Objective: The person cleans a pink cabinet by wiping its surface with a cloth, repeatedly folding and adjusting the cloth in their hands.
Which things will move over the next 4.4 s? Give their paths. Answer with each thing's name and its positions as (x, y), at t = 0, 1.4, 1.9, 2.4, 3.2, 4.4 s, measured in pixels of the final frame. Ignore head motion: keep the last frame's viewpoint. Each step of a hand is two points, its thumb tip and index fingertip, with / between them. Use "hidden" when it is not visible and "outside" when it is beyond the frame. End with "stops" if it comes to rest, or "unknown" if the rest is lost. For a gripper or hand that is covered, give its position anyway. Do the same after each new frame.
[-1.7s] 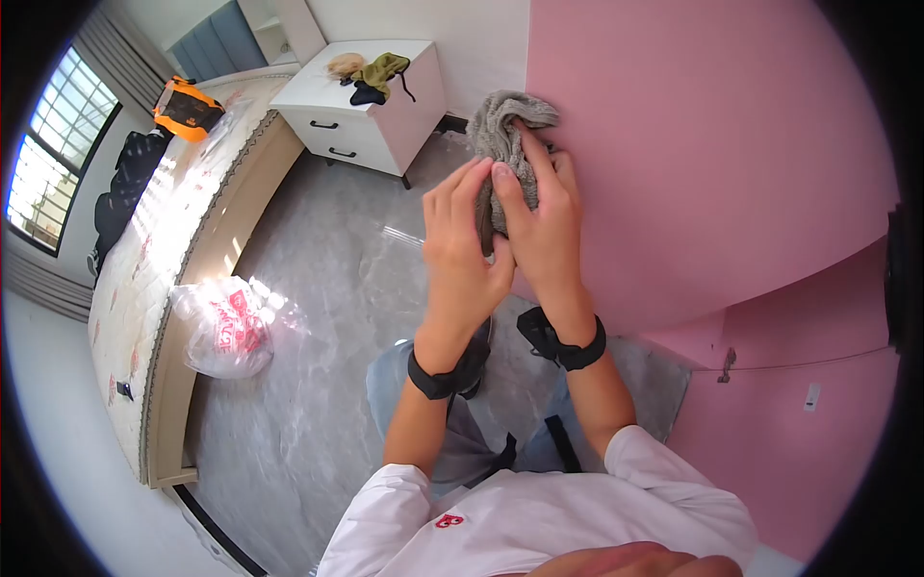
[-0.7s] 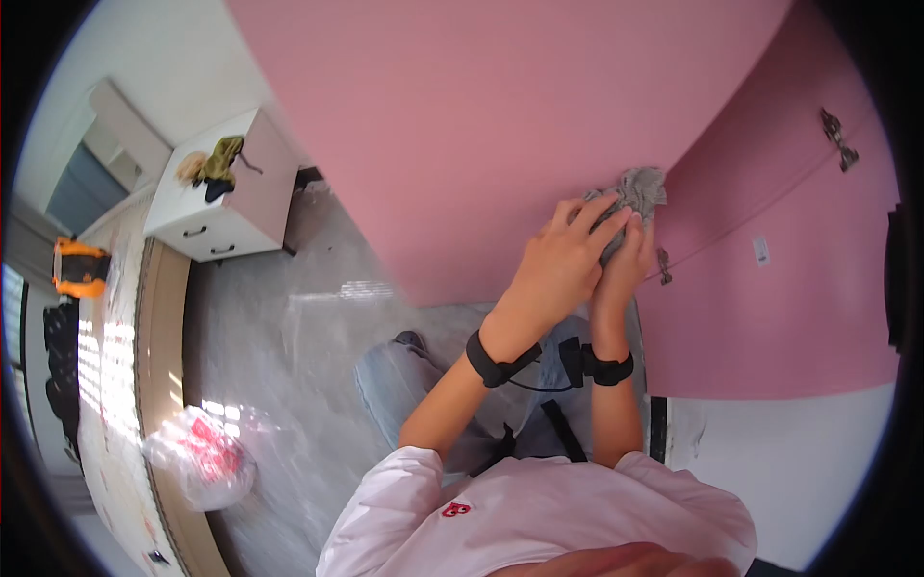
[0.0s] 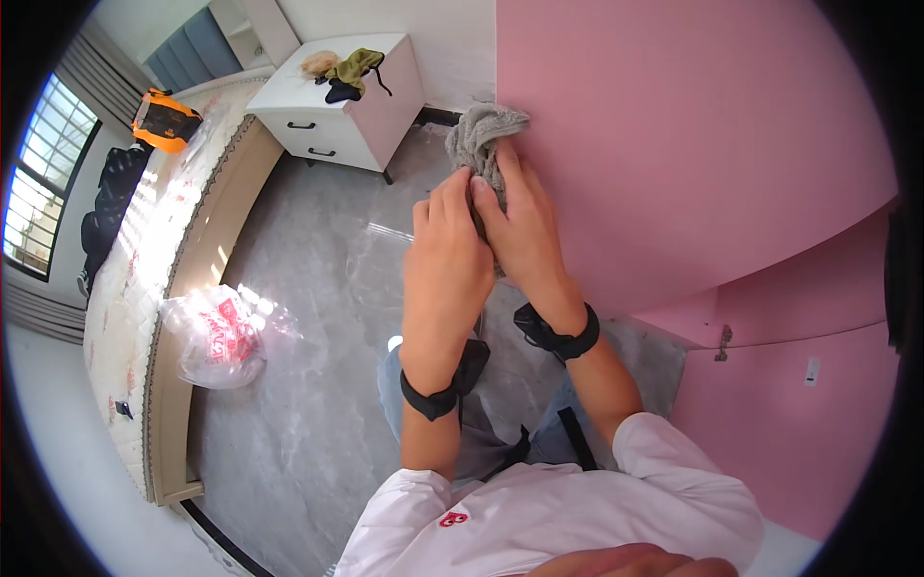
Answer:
gray cleaning cloth: (482, 151) (674, 258) (470, 171) (667, 245) (676, 272) (613, 227)
left hand: (479, 228)/(476, 173) (597, 270)/(614, 233) (460, 201)/(446, 193) (576, 203)/(565, 222) (634, 289)/(642, 238) (598, 283)/(590, 216)
right hand: (486, 178)/(499, 131) (704, 252)/(717, 246) (477, 181)/(497, 141) (682, 245)/(695, 224) (705, 269)/(727, 254) (640, 225)/(682, 185)

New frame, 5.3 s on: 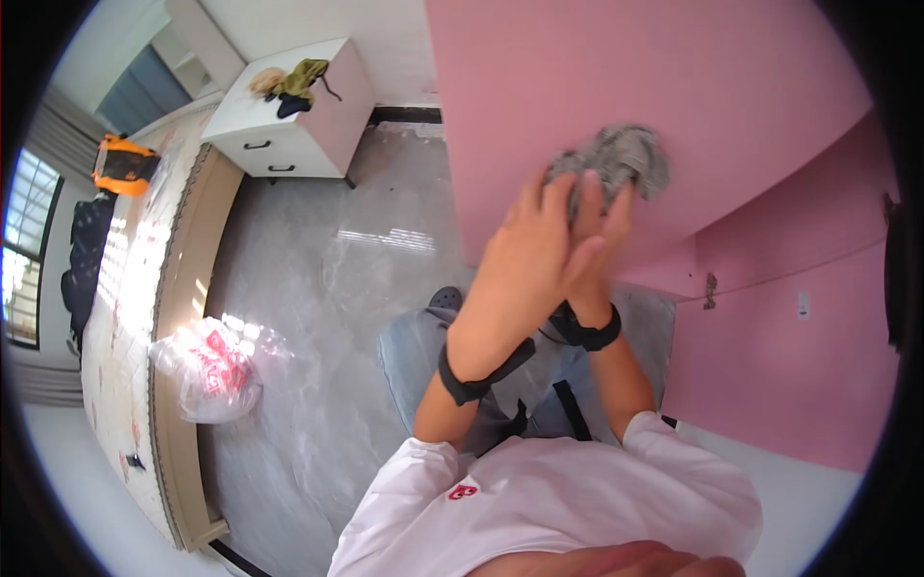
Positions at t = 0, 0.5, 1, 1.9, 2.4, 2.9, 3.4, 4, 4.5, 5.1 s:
gray cleaning cloth: (614, 166) (448, 161) (672, 209) (519, 180) (503, 211) (701, 231) (687, 230) (465, 188) (524, 212) (656, 194)
left hand: (592, 236)/(566, 172) (486, 252)/(452, 186) (629, 268)/(652, 207) (533, 232)/(492, 147) (530, 265)/(508, 195) (689, 270)/(710, 218) (654, 273)/(662, 223) (461, 216)/(433, 197) (247, 393)/(249, 361) (353, 337)/(359, 330)
right hand: (594, 176)/(600, 158) (457, 158)/(457, 138) (699, 196)/(697, 174) (563, 153)/(512, 135) (527, 192)/(493, 174) (734, 224)/(706, 199) (713, 214)/(702, 208) (484, 140)/(487, 162) (539, 159)/(531, 164) (695, 150)/(681, 154)

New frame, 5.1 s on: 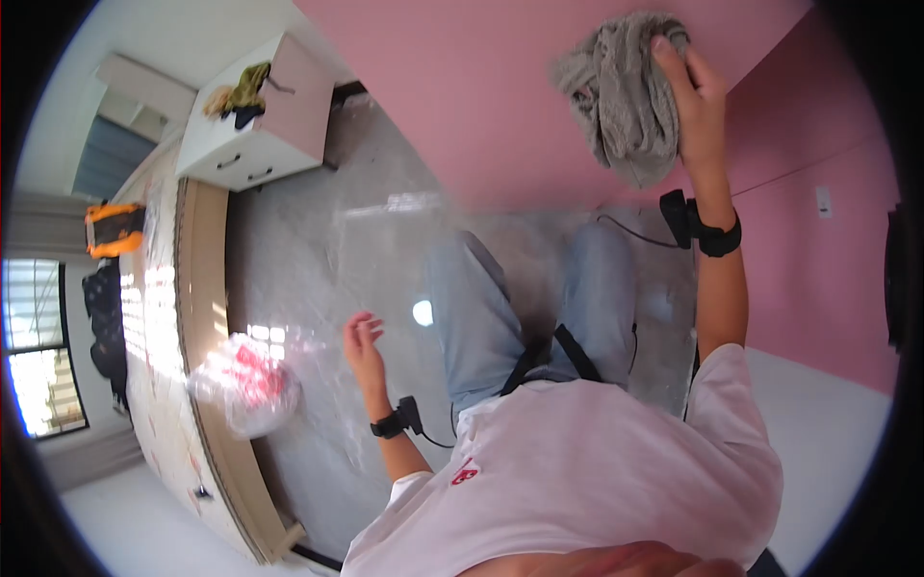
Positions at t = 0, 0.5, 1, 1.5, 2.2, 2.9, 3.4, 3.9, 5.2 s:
gray cleaning cloth: (625, 98) (613, 100) (619, 89) (687, 110) (349, 148) (681, 124) (675, 127) (486, 122) (693, 143)
left hand: (359, 319)/(365, 311) (427, 209)/(435, 195) (595, 190)/(604, 153) (686, 181)/(658, 68) (416, 188)/(310, 162) (678, 183)/(647, 75) (674, 190)/(637, 81) (524, 192)/(412, 126) (692, 197)/(671, 98)
right hand: (655, 38)/(643, 48) (651, 40)/(639, 53) (665, 42)/(649, 65) (715, 115)/(704, 89) (357, 79)/(343, 97) (726, 107)/(693, 78) (714, 129)/(702, 88) (499, 97)/(474, 68) (686, 175)/(699, 141)

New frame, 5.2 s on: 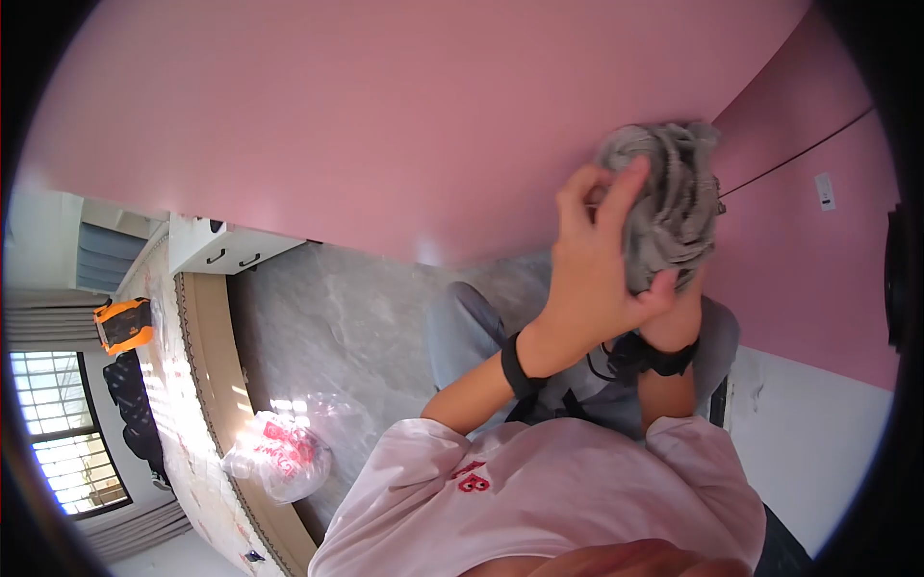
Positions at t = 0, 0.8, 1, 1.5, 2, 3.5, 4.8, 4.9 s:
gray cleaning cloth: (663, 199) (388, 274) (390, 284) (500, 286) (548, 269) (311, 285) (594, 179) (554, 195)
left hand: (665, 268)/(626, 157) (400, 365)/(326, 318) (372, 432)/(344, 370) (651, 504)/(675, 499) (661, 522)/(683, 501) (371, 292)/(294, 273) (608, 249)/(585, 215) (575, 272)/(544, 244)
right hand: (657, 240)/(672, 183) (409, 256)/(364, 232) (405, 262)/(366, 239) (550, 285)/(509, 242) (554, 297)/(534, 256) (302, 247)/(288, 245) (606, 198)/(609, 153) (572, 208)/(567, 157)

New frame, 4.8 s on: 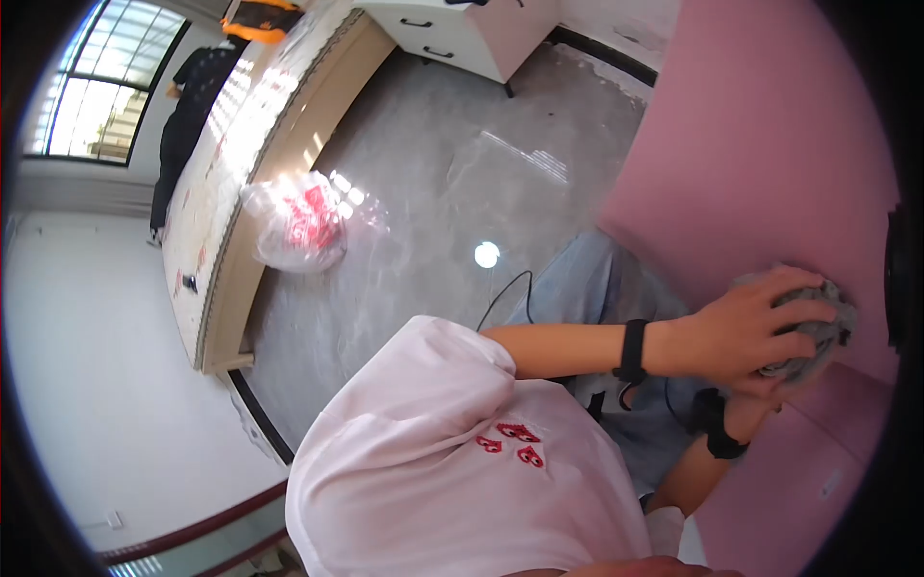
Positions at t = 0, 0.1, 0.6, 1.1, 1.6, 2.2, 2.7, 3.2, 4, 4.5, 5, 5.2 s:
gray cleaning cloth: (801, 329) (789, 313) (710, 241) (788, 324) (616, 176) (795, 363) (727, 281) (695, 243) (800, 372) (646, 213) (751, 293) (804, 362)
left hand: (773, 376)/(798, 350) (754, 368)/(779, 341) (718, 295)/(728, 255) (770, 369)/(794, 352) (630, 221)/(629, 180) (768, 396)/(795, 386) (705, 322)/(733, 309) (687, 310)/(711, 277) (764, 401)/(801, 392) (641, 272)/(660, 232) (735, 344)/(764, 325) (774, 401)/(809, 399)
right hand: (787, 342)/(808, 319) (781, 328)/(801, 295) (745, 206)/(709, 172) (805, 324)/(816, 277) (649, 123)/(615, 115) (790, 373)/(810, 345) (771, 270)/(749, 246) (728, 212)/(700, 192) (807, 397)/(826, 361) (705, 178)/(673, 157) (804, 279)/(783, 247) (796, 387)/(831, 351)

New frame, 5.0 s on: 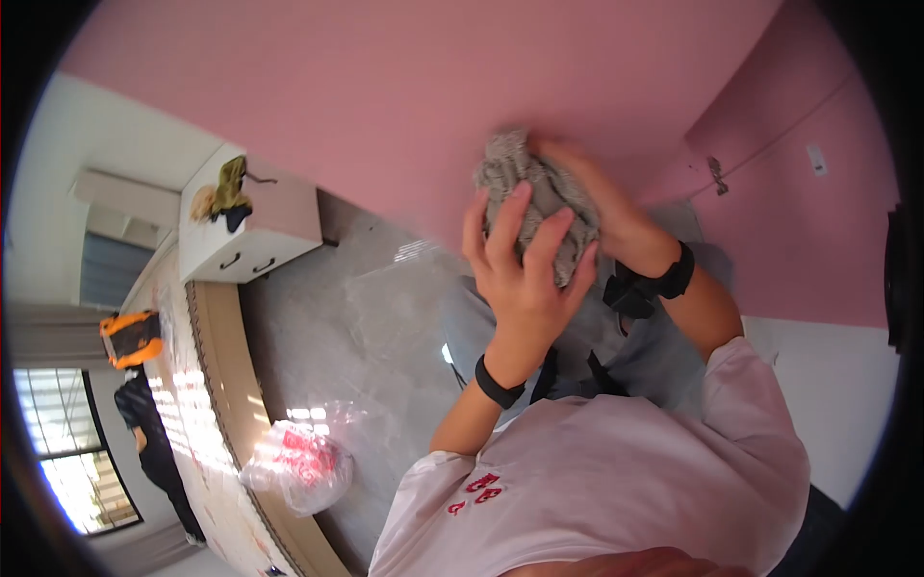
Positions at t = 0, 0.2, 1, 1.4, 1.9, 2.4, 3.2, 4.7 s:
gray cleaning cloth: (531, 205) (644, 163) (562, 195) (402, 261) (575, 200) (676, 172) (412, 282) (640, 138)
left hand: (579, 235)/(563, 207) (664, 212)/(676, 176) (582, 251)/(580, 225) (448, 286)/(414, 272) (600, 236)/(588, 209) (673, 210)/(679, 183) (458, 300)/(428, 293) (649, 189)/(656, 128)
right hand: (544, 144)/(513, 149) (662, 182)/(655, 121) (585, 148)/(554, 155) (390, 203)/(378, 220) (590, 138)/(562, 145) (693, 141)/(672, 137) (404, 227)/(398, 246) (661, 91)/(636, 94)

